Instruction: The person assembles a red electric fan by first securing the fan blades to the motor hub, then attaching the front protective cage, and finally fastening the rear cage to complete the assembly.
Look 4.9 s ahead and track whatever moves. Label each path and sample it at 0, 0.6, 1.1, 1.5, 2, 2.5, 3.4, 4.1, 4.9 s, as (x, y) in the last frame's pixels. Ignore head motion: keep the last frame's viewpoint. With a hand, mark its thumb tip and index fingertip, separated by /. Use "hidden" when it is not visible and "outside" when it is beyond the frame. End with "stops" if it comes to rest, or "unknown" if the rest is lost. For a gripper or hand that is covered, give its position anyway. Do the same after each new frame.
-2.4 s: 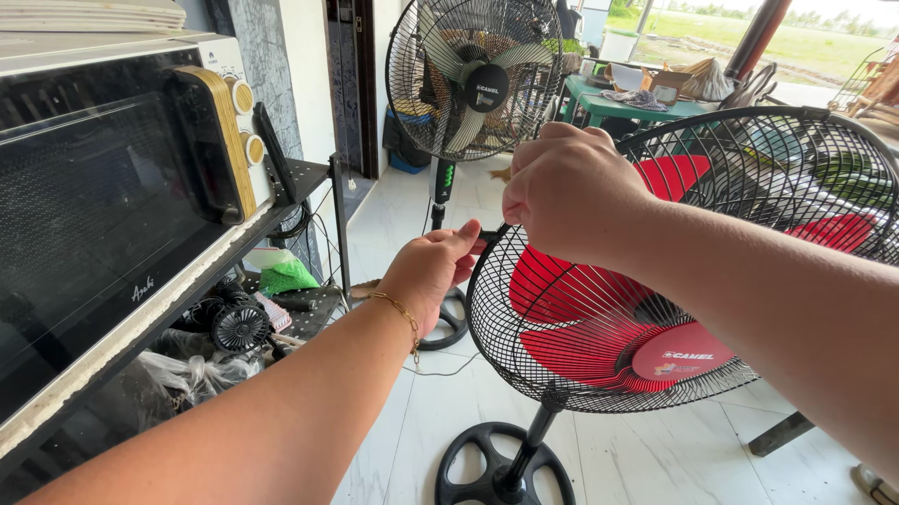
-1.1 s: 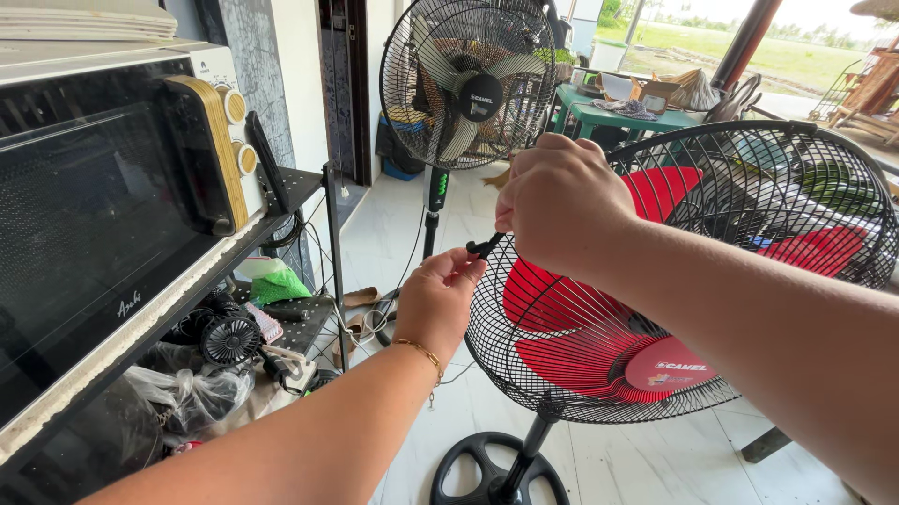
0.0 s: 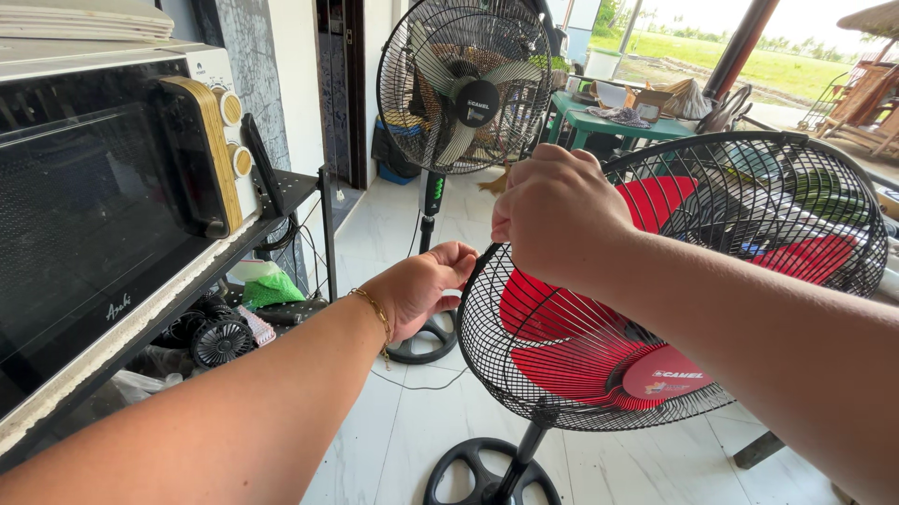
red-bladed pedestal fan with black wire cage: (646, 325) (656, 320) (622, 325) (608, 326) (600, 327) (614, 333) (600, 334) (569, 334) (584, 346)
left hand: (475, 258)/(486, 265) (474, 259)/(478, 255) (448, 181)/(467, 209) (416, 201)/(465, 251) (415, 218)/(465, 268) (436, 212)/(485, 269) (452, 326)/(468, 312) (429, 371)/(456, 367) (431, 361)/(459, 365)
right hand: (520, 240)/(506, 236) (684, 160)/(674, 152) (862, 241)/(788, 248) (767, 270)/(737, 265) (757, 269)/(721, 266) (765, 262)/(731, 254) (703, 369)/(677, 365) (680, 394)/(651, 395) (639, 408)/(630, 410)

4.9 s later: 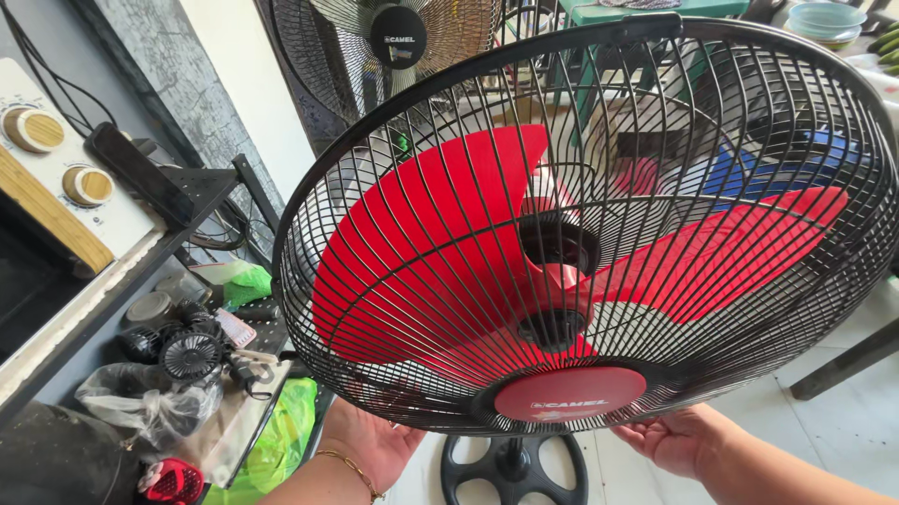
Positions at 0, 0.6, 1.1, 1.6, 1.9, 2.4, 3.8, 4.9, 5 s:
red-bladed pedestal fan with black wire cage: (552, 325) (543, 325) (472, 328) (479, 311) (486, 303) (506, 259) (565, 224) stops
left hand: (361, 369)/(397, 368) (402, 413)/(418, 403) (501, 450)/(512, 442) (501, 435)/(530, 417) (483, 446)/(513, 407) (469, 409)/(474, 409) (519, 404)/(521, 396) (513, 402)/(522, 407) (512, 403)/(522, 408)
right hand: (629, 386)/(620, 387) (654, 389)/(644, 384) (660, 392)/(637, 383) (662, 380)/(648, 385) (674, 395)/(654, 396) (651, 410)/(635, 414) (621, 410)/(612, 408) (613, 415)/(609, 411) (613, 415)/(607, 410)

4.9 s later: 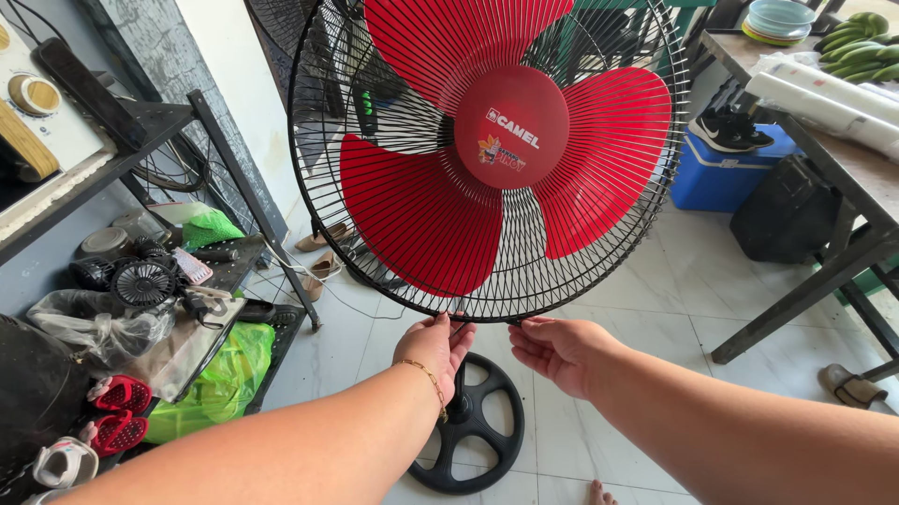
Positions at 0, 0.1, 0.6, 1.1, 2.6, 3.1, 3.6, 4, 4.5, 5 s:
left hand: (440, 313)/(450, 319) (440, 313)/(449, 319) (441, 324)/(456, 326) (444, 322)/(452, 320) (380, 96)/(272, 56) (376, 97)/(274, 65) (373, 106)/(273, 74) (358, 125)/(313, 144) (302, 198)/(331, 227) (309, 259)/(319, 261)
right hand: (528, 324)/(526, 322) (528, 324)/(524, 322) (536, 320)/(538, 312) (545, 316)/(538, 314) (554, 309)/(524, 313) (557, 310)/(528, 317) (565, 312)/(530, 312) (568, 302)/(531, 317) stops

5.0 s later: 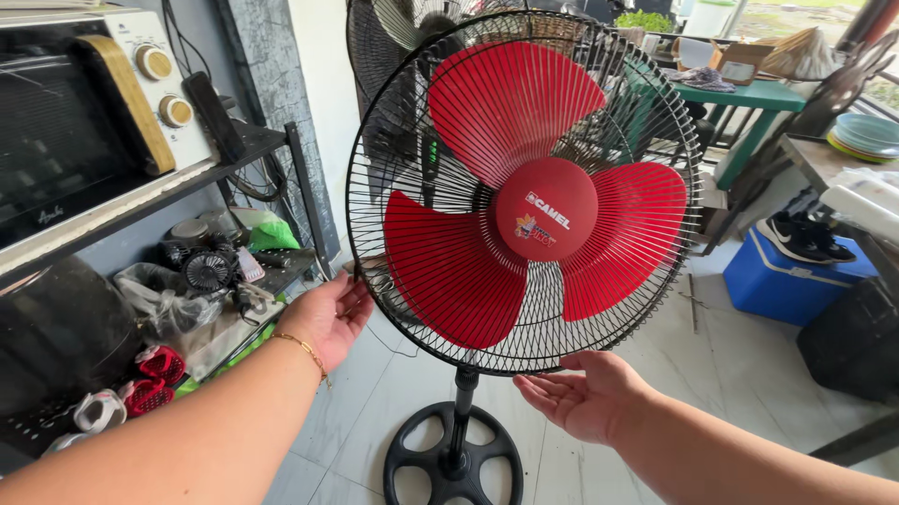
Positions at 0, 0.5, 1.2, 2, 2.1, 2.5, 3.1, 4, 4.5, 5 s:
red-bladed pedestal fan with black wire cage: (527, 220) (530, 221) (527, 223) (532, 218) (532, 216) (538, 218) (540, 215) (535, 225) (553, 225) (549, 230)
left hand: (343, 277)/(350, 280) (366, 281)/(363, 280) (363, 267)/(367, 276) (383, 272)/(385, 270) (383, 273)/(385, 270) (388, 278)/(393, 271) (394, 285)/(399, 280) (383, 289)/(377, 296) (373, 288)/(362, 286) (369, 290)/(364, 294)
right hand: (564, 366)/(531, 380) (561, 363)/(527, 376) (546, 391)/(521, 392) (433, 329)/(430, 329) (433, 331)/(431, 331) (433, 333)/(436, 333) (433, 337)/(429, 333) (667, 397)/(669, 398) (715, 244)/(679, 240) (701, 251)/(671, 244)

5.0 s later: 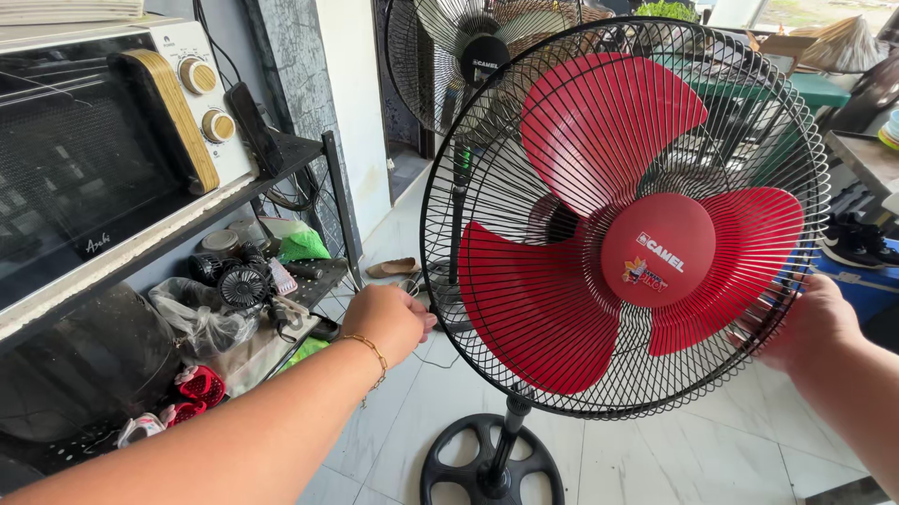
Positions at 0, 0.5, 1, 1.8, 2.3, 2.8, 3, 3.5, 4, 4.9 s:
red-bladed pedestal fan with black wire cage: (629, 254) (636, 255) (647, 252) (649, 260) (642, 259) (639, 265) (636, 264) (610, 254) (592, 265) (554, 311)
left hand: (435, 318)/(427, 322) (439, 317)/(435, 321) (436, 313)/(441, 316) (443, 328)/(451, 322) (435, 321)/(442, 326) (438, 308)/(432, 286) (431, 312)/(435, 293) (495, 119)/(455, 122) (483, 196)/(398, 163) (416, 300)/(369, 252)
right hand: (797, 276)/(760, 267) (801, 279)/(765, 272) (807, 282)/(773, 276) (802, 291)/(760, 282) (797, 293)/(757, 283) (803, 296)/(783, 281) (802, 294)/(781, 279) (815, 250)/(783, 251) (830, 235)/(807, 238) (837, 282)/(823, 272)

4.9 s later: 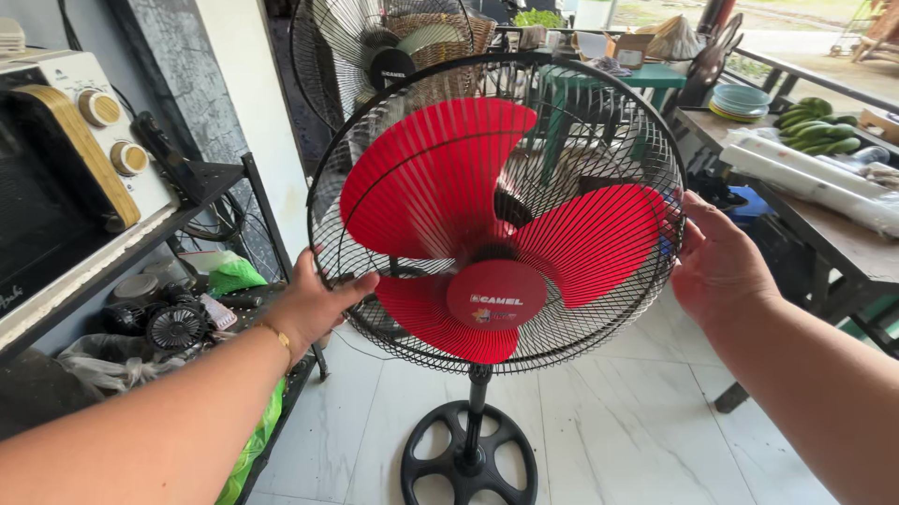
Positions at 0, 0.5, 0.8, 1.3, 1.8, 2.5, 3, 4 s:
red-bladed pedestal fan with black wire cage: (496, 264) (490, 270) (492, 273) (487, 272) (487, 274) (494, 276) (493, 274) (482, 278)
left hand: (374, 280)/(316, 251) (366, 281)/(334, 254) (379, 253)/(314, 183) (375, 259)/(325, 197) (360, 244)/(312, 194) (349, 236)/(305, 247) (350, 237)/(309, 269) (380, 274)/(358, 283)
right hand: (688, 196)/(679, 192) (697, 195)/(682, 194) (697, 197)/(678, 200) (693, 202)/(680, 201) (691, 211)/(683, 212) (691, 242)/(688, 243) (695, 254)/(688, 261) (704, 277)/(677, 279)

